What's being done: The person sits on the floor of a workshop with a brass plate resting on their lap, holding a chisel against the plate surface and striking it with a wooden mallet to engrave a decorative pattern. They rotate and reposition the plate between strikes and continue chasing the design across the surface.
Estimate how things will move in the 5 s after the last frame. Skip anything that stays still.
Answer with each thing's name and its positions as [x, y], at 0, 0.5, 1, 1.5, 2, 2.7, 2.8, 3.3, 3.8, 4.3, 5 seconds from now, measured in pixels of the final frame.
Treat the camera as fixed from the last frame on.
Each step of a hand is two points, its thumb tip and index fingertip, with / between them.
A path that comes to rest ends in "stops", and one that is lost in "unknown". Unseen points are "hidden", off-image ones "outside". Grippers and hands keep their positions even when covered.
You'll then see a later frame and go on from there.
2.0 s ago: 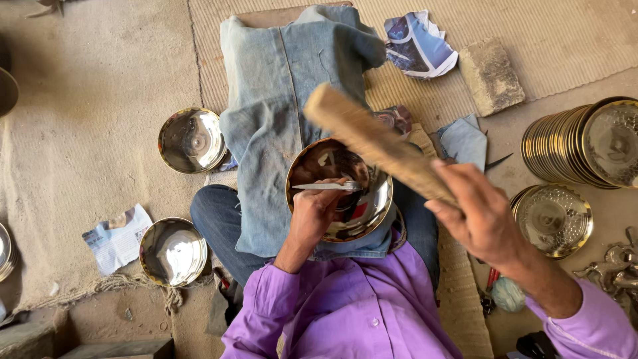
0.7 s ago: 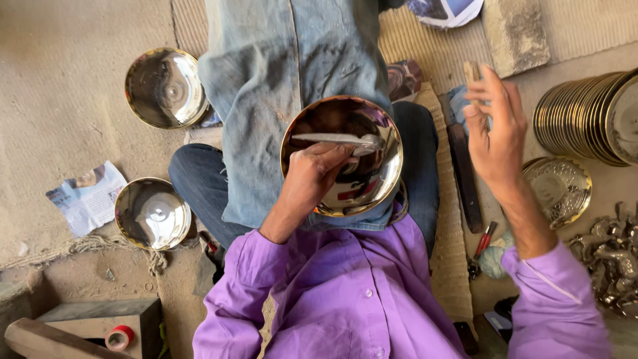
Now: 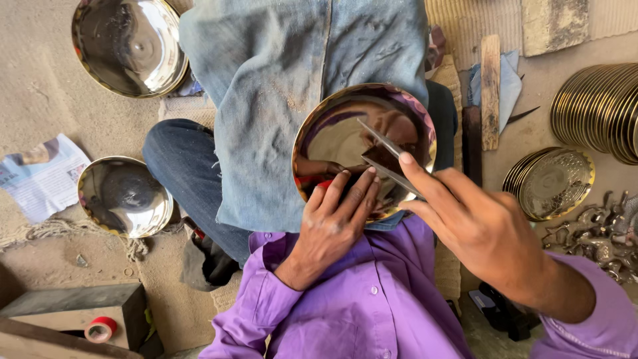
steel divider compass: [404, 170] [406, 171] [404, 169] [404, 171] [404, 171] [403, 172] [403, 172] [403, 173] [391, 156] [376, 131] [395, 136]
left hand: [367, 201]/[375, 178] [376, 194]/[374, 168] [377, 193]/[376, 167] [377, 194]/[375, 168] [378, 192]/[374, 167] [377, 194]/[374, 167] [377, 194]/[375, 167] [378, 193]/[374, 166] [365, 199]/[367, 177] [311, 131]/[305, 113] [315, 134]/[297, 133]
right hand: [415, 211]/[410, 160] [416, 204]/[417, 170] [412, 205]/[412, 164] [414, 207]/[413, 169] [413, 206]/[413, 167] [414, 203]/[414, 166] [414, 204]/[414, 165] [412, 207]/[411, 168] [436, 178]/[392, 145] [401, 130]/[353, 107] [398, 180]/[387, 109]

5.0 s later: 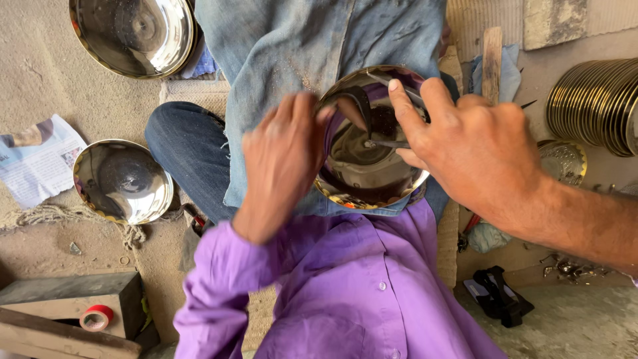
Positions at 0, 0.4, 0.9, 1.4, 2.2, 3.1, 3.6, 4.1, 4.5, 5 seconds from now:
steel divider compass: [409, 118] [421, 120] [421, 119] [421, 121] [427, 125] [437, 136] [486, 193] [456, 181] [448, 181] [447, 186]
shiny shallow brass bowl: [373, 138] [373, 140] [372, 139] [371, 140] [372, 141] [370, 140] [169, 103] [131, 20] [132, 15] [132, 15]
left hand: [329, 115]/[310, 114] [314, 165]/[304, 178] [316, 120]/[309, 122] [337, 86]/[336, 78] [311, 146]/[302, 156] [320, 190]/[312, 194] [151, 179]/[145, 162] [136, 55]/[138, 48] [94, 163]/[49, 163] [61, 196]/[63, 203]
right hand: [410, 162]/[403, 90] [410, 161]/[415, 86] [410, 163]/[416, 86] [407, 164]/[414, 89] [405, 163]/[427, 91] [402, 172]/[437, 104] [453, 198]/[517, 148] [433, 194]/[478, 147] [426, 195]/[468, 147] [428, 203]/[465, 154]

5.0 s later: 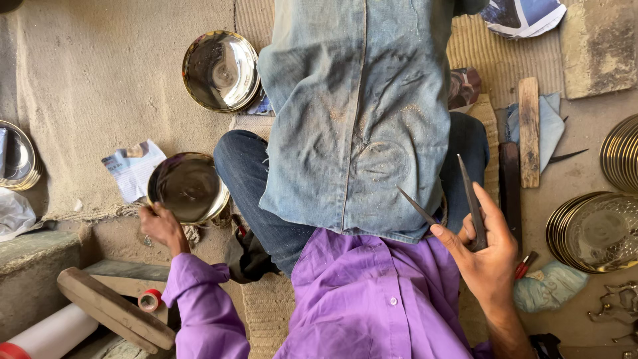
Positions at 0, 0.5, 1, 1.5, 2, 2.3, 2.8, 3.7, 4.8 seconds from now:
steel divider compass: [456, 213] [476, 215] [475, 198] [533, 220] [543, 247] [466, 205] [437, 179] [424, 168] [424, 168]
shiny shallow brass bowl: [188, 187] [253, 168] [384, 152] [355, 131] [355, 144] [388, 150] [384, 152] [386, 156] [387, 157]
left hand: [150, 191]/[149, 196] [183, 166]/[186, 154] [333, 140]/[336, 106] [315, 186]/[315, 174] [291, 145]/[289, 125] [347, 123]/[351, 100] [396, 202]/[388, 173] [398, 196]/[389, 169] [399, 197]/[390, 169]
right hand: [437, 228]/[474, 185] [481, 234]/[491, 196] [459, 220]/[493, 196] [512, 225]/[571, 222] [508, 246]/[566, 254] [453, 219]/[482, 209] [431, 195]/[447, 179] [427, 191]/[433, 178] [427, 193]/[433, 180]

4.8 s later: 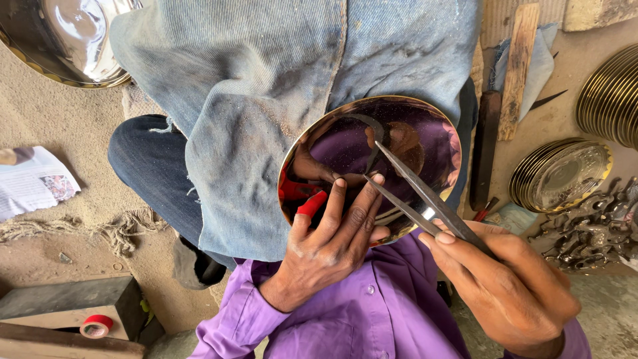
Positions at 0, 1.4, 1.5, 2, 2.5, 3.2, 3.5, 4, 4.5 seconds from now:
flat wooden mallet stick: [517, 73] [517, 73] [517, 73] [531, 75] [410, 164] outside [561, 64] [528, 84] [528, 84]
steel divider compass: [427, 207] [363, 182] [358, 183] [353, 171] [338, 164] [350, 164] [362, 160] [366, 163] [411, 217]
left hand: [387, 224]/[374, 188] [350, 195]/[382, 187] [358, 193]/[382, 187] [359, 187]/[380, 174] [361, 181]/[377, 169] [368, 187]/[374, 177] [377, 188]/[391, 171] [374, 197]/[394, 183] [368, 228]/[372, 202]
right hand: [432, 242]/[444, 235] [473, 303]/[508, 256] outside [532, 107]/[568, 91] [494, 323]/[581, 287] outside [554, 114]/[606, 87] [417, 292]/[436, 254] [417, 265]/[418, 214]

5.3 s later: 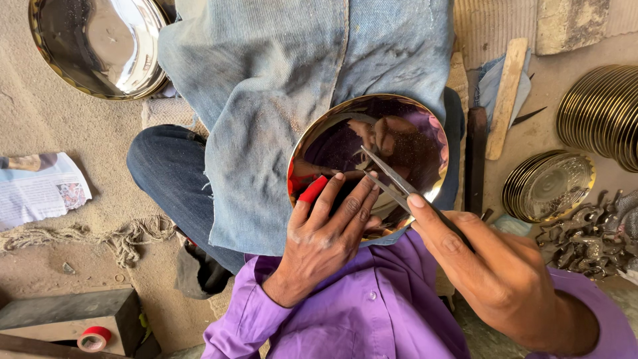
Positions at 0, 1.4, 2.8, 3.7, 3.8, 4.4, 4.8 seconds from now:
steel divider compass: [409, 197] [396, 162] [422, 159] [424, 165] [424, 163] [426, 170] [427, 173]
shiny shallow brass bowl: [368, 168] [368, 174] [369, 178] stops
left hand: [377, 215]/[375, 182] [303, 187]/[300, 172] [300, 178]/[291, 187] [312, 168]/[290, 160] [316, 132]/[302, 124] [312, 136]/[303, 131] [314, 216]/[292, 229]
right hand: [433, 232]/[415, 202] [447, 194]/[377, 152] [409, 203]/[415, 124] [403, 209]/[419, 133] [404, 209]/[420, 134] [402, 211]/[424, 136] [403, 211]/[427, 141]

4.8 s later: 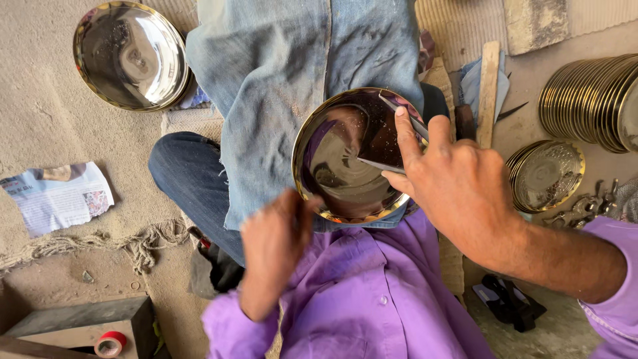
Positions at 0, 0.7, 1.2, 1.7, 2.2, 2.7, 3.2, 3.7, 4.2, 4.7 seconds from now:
steel divider compass: [410, 140] [412, 147] [413, 150] [414, 157] [473, 207] [620, 188] [604, 174] [605, 212] [466, 185] [538, 194]
shiny shallow brass bowl: [359, 156] [359, 160] [359, 160] [360, 161] [361, 166] [343, 169] [352, 170] [360, 168] stops
patterned brass plate: [631, 112] [631, 112] [631, 112] [631, 112] [631, 112] [631, 112] outside [618, 120] [370, 167] [346, 167]
left hand: [316, 192]/[297, 206] [311, 176]/[285, 183] [321, 212]/[314, 226] [299, 171]/[288, 190] [295, 190]/[291, 187] [268, 172]/[270, 175] [281, 175]/[279, 176] [285, 175]/[272, 168] [316, 205]/[301, 201] [282, 178]/[274, 176]
right hand: [393, 178]/[407, 111] [391, 185]/[410, 116] [389, 186]/[411, 120] [384, 183]/[415, 125] [465, 218]/[491, 184] outside outside/[624, 135] [614, 170]/[617, 176] [441, 193]/[432, 195] [626, 162]/[568, 186]

